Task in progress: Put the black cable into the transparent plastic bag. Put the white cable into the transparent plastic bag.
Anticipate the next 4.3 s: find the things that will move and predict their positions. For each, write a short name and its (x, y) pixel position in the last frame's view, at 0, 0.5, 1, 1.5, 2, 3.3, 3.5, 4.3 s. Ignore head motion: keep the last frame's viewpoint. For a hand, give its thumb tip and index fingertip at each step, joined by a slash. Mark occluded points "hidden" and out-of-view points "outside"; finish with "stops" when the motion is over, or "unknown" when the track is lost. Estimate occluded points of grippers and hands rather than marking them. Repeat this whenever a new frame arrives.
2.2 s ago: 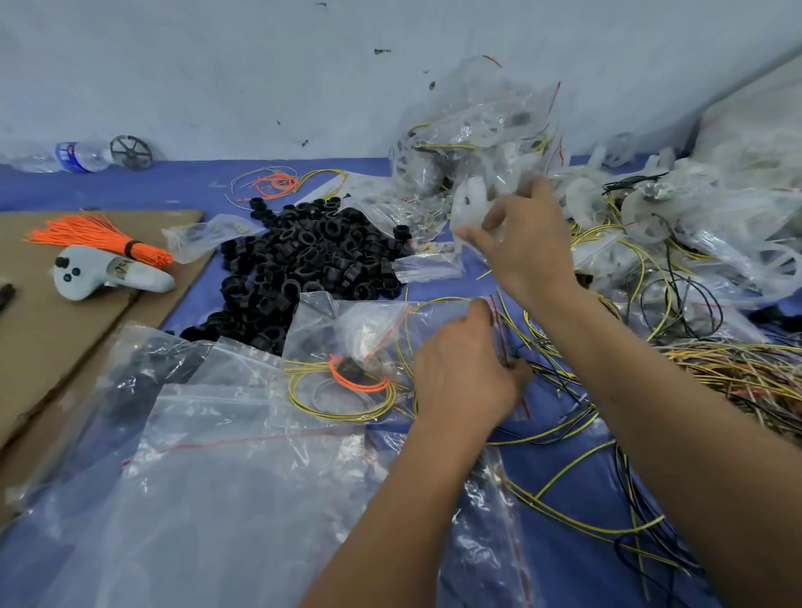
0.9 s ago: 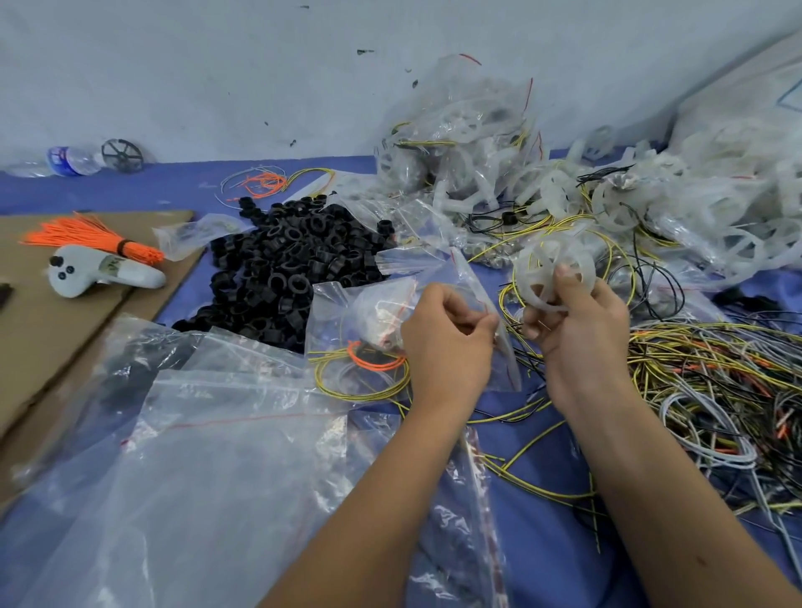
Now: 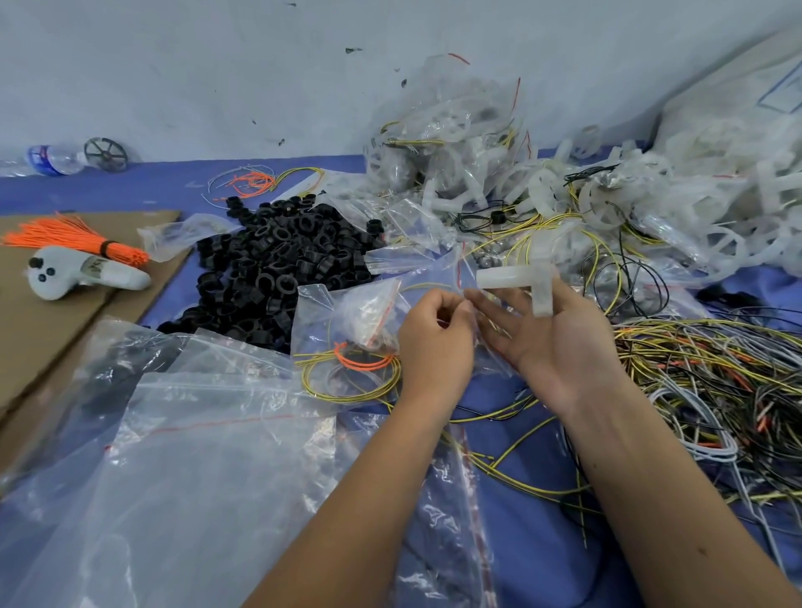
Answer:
clear zip bag with coiled cables: (386, 332) (383, 333) (376, 331) (373, 329) (374, 327) (387, 312) (387, 312) (366, 347)
white plastic wheel: (531, 282) (495, 306) (477, 304) (458, 314) (451, 316) hidden hidden hidden
left hand: (462, 305)/(468, 319) (447, 288)/(454, 305) (455, 287)/(458, 293) (432, 270)/(441, 286) (425, 275)/(430, 290) (477, 287)/(480, 293) (483, 288)/(487, 294) (463, 281)/(468, 286)
right hand: (538, 269)/(496, 274) (510, 287)/(500, 300) (461, 315)/(449, 292) (473, 312)/(469, 283) (457, 345)/(462, 332) (468, 300)/(458, 303) (458, 331)/(454, 325) (460, 295)/(435, 331)

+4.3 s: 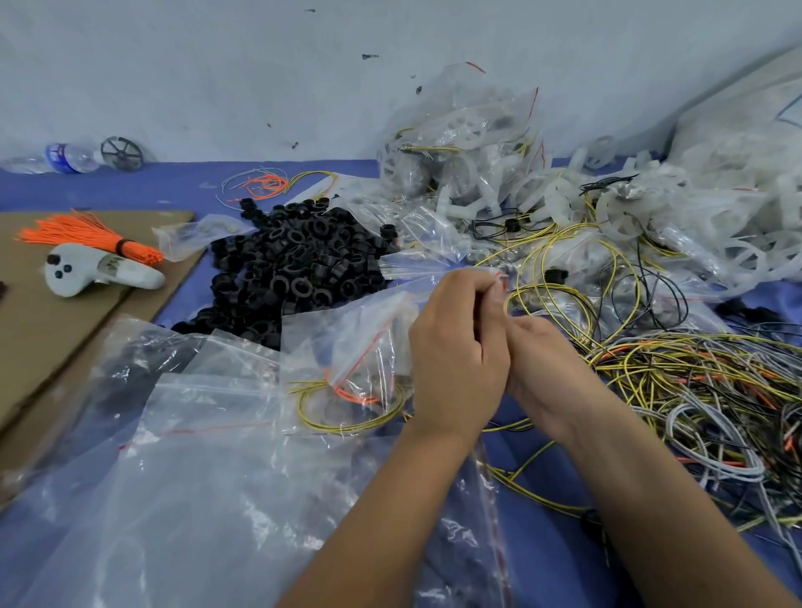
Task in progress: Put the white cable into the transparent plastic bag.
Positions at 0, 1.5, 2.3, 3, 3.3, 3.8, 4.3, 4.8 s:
clear zip bag with coiled cables: (382, 353) (338, 353) (348, 353) (381, 336) (367, 331) (388, 305) (388, 313) (373, 313)
white plastic wheel: hidden (446, 207) (472, 303) hidden hidden hidden hidden hidden
left hand: (483, 289)/(488, 295) (454, 295)/(454, 309) (444, 271)/(449, 286) (502, 297)/(504, 302) (489, 282)/(490, 292) (486, 287)/(487, 298) (511, 299)/(514, 305) (483, 274)/(486, 282)
right hand: (478, 304)/(452, 339) (454, 234)/(456, 229) (493, 291)/(483, 305) (480, 304)/(476, 308) (457, 332)/(451, 344) (461, 312)/(451, 326) (475, 298)/(463, 319) (459, 341)/(463, 355)

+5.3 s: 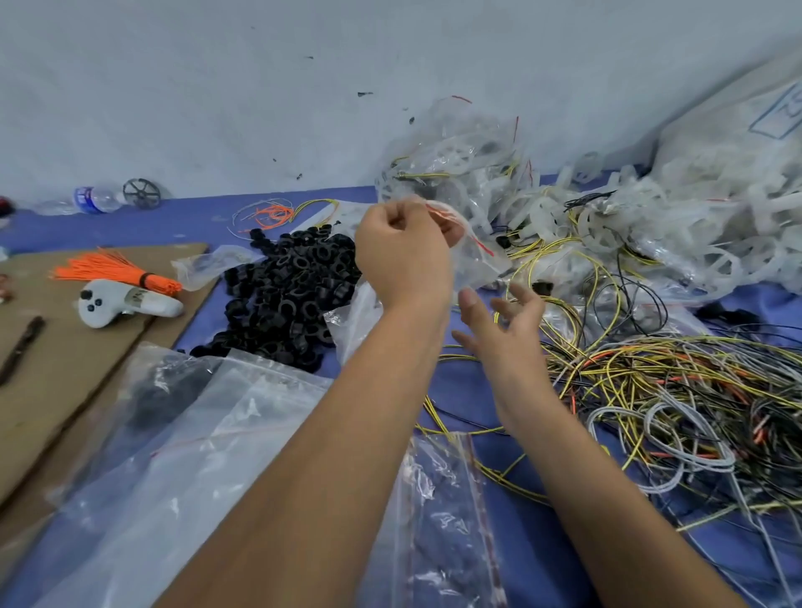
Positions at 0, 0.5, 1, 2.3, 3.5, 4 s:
clear zip bag with coiled cables: (420, 282) (442, 323) (448, 373) (449, 409) (448, 420) (451, 420)
left hand: (406, 208)/(424, 218) (379, 200)/(392, 218) (448, 282)/(445, 285) (394, 297)/(399, 301) (463, 307)/(459, 310) (462, 306)/(456, 313)
right hand: (461, 287)/(495, 278) (495, 288)/(475, 308) (465, 314)/(474, 287) (500, 292)/(495, 310) (483, 303)/(478, 304) (492, 296)/(485, 301)

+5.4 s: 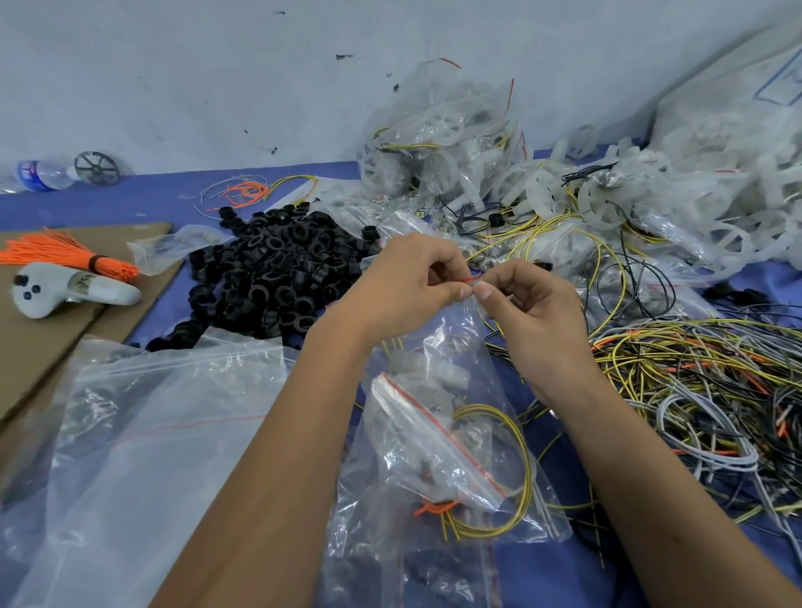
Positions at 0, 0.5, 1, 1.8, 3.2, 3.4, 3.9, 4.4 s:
left hand: (464, 289)/(461, 289) (441, 289)/(440, 285) (468, 284)/(464, 283) (455, 287)/(450, 288) (447, 289)/(442, 291) (437, 290)/(435, 290) (442, 293)/(437, 292) (433, 295)/(428, 292)
right hand: (477, 288)/(476, 297) (481, 280)/(482, 272) (476, 282)/(473, 286) (480, 277)/(477, 283) (479, 286)/(472, 286) (478, 286)/(474, 290) (467, 298)/(470, 296) (458, 302)/(460, 297)

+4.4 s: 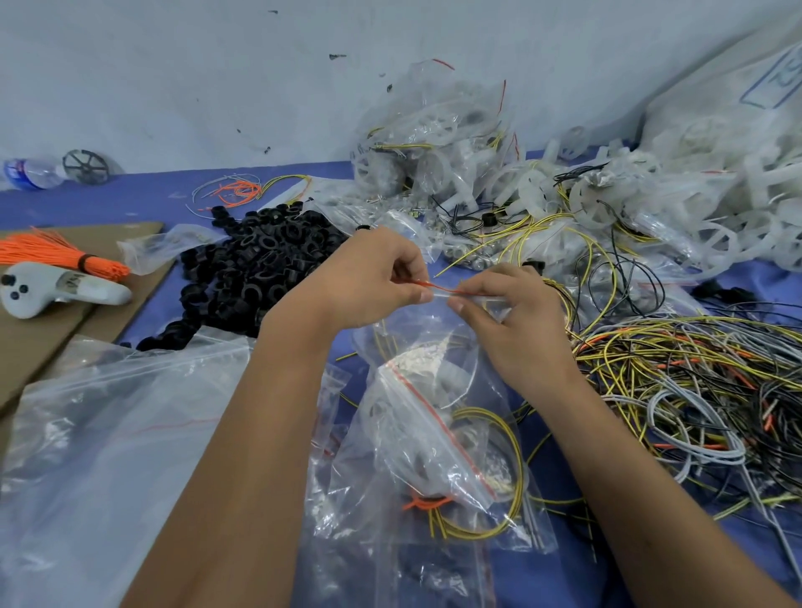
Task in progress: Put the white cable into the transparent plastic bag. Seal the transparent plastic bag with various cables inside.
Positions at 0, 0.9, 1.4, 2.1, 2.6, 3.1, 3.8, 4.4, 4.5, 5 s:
clear zip bag with coiled cables: (439, 420) (418, 412) (418, 408) (427, 403) (426, 401) (423, 391) (418, 385) (415, 377) (414, 369) (413, 365)
left hand: (427, 294)/(421, 291) (364, 286)/(360, 281) (362, 284)/(357, 280) (362, 280)/(358, 283) (364, 281)/(355, 284) (381, 276)/(372, 277) (375, 280)/(367, 280) (369, 272)/(359, 274) (365, 271)/(357, 274) (361, 271)/(353, 275)
right hand: (451, 301)/(453, 297) (378, 287)/(381, 276) (368, 279)/(376, 281) (372, 277)/(381, 283) (377, 278)/(384, 281) (388, 273)/(396, 277) (395, 273)/(398, 274) (410, 269)/(412, 269) (419, 265)/(422, 266) (437, 262)/(443, 263)

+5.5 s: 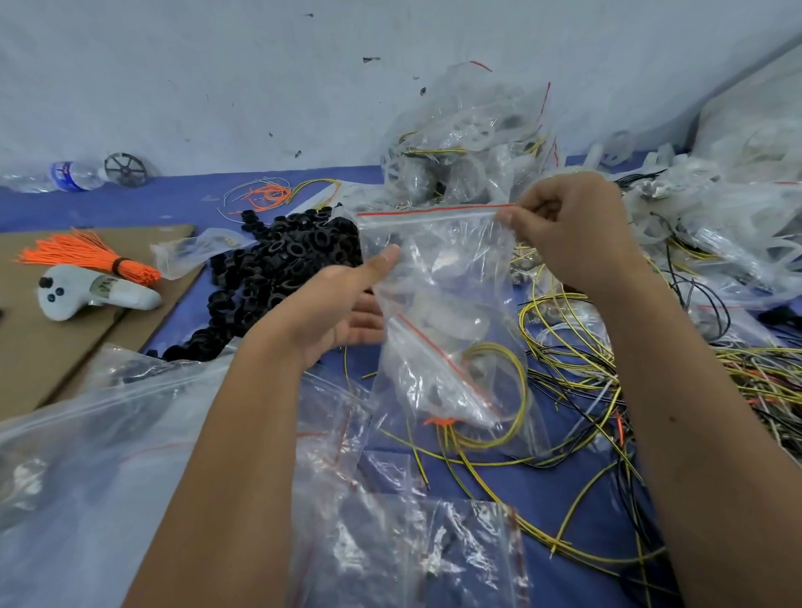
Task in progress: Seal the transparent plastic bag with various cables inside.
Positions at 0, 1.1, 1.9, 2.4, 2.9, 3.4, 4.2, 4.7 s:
clear zip bag with coiled cables: (445, 336) (477, 95) (509, 111) stops
small empty clear plastic bag: hidden hidden hidden hidden (448, 392) (473, 326) (423, 309) (400, 381)
large empty clear zip bag: (144, 489) (144, 489) (219, 466) (235, 480) (323, 451) (325, 459) stops
left hand: (408, 259)/(406, 290) (391, 165)/(405, 180) (364, 160)/(388, 170) (347, 166)/(372, 180) (376, 227)/(386, 254) (403, 327)/(401, 325) (314, 213)/(414, 255) (360, 351)/(386, 319)
right hand: (499, 211)/(510, 225) (468, 157)/(475, 150) (377, 420)/(371, 381) (345, 512)/(320, 403) (452, 339)/(444, 334) (561, 303)/(542, 283) (554, 321)/(539, 299) (577, 289)/(534, 302)

